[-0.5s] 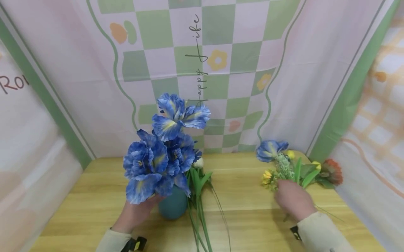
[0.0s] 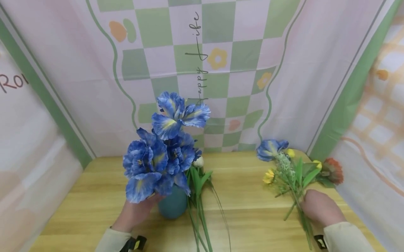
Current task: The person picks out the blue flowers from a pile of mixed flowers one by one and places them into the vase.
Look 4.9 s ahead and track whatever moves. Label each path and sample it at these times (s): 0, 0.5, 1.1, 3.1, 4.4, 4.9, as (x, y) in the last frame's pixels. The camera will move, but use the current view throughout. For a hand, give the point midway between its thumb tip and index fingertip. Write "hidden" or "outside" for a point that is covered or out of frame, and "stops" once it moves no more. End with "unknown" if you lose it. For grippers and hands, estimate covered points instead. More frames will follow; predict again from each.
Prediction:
yellow tulip: (296, 167) (295, 160) (198, 183) stops
yellow tulip: (306, 182) (306, 182) (306, 182) hidden (206, 187) (204, 192)

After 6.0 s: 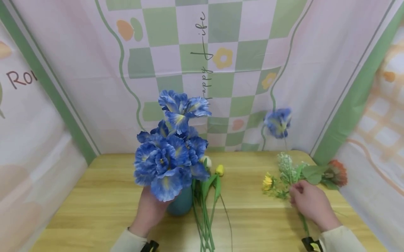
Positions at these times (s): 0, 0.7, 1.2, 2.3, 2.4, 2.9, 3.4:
blue iris stem: (278, 124) (194, 103) (101, 156) (66, 133) (82, 135) (104, 175) (143, 164)
right hand: (297, 187) (222, 209) (193, 218) (187, 180) stops

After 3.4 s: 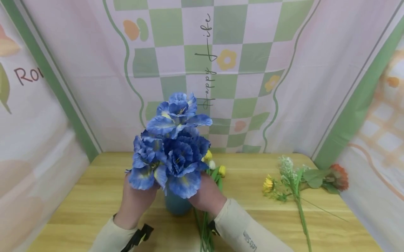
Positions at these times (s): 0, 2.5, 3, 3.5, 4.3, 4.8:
blue iris stem: (146, 162) (155, 164) stops
yellow flower on thin stem: (270, 185) (280, 188) (281, 184) (275, 164) hidden hidden
left hand: (160, 176) (179, 181) stops
right hand: (191, 182) (312, 209) (317, 208) (295, 201) (222, 193) unknown

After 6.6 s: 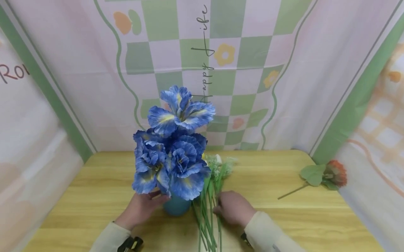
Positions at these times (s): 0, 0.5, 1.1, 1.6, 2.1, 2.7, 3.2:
orange flower with leaves: (330, 175) (306, 171) (283, 168) (244, 157) (216, 163) (226, 171) (225, 172)

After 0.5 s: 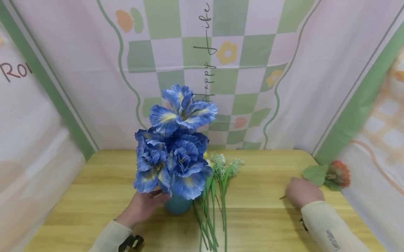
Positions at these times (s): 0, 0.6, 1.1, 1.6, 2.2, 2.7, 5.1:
orange flower with leaves: (309, 172) (285, 168) (245, 156) (218, 162) (227, 171) (226, 171) hidden

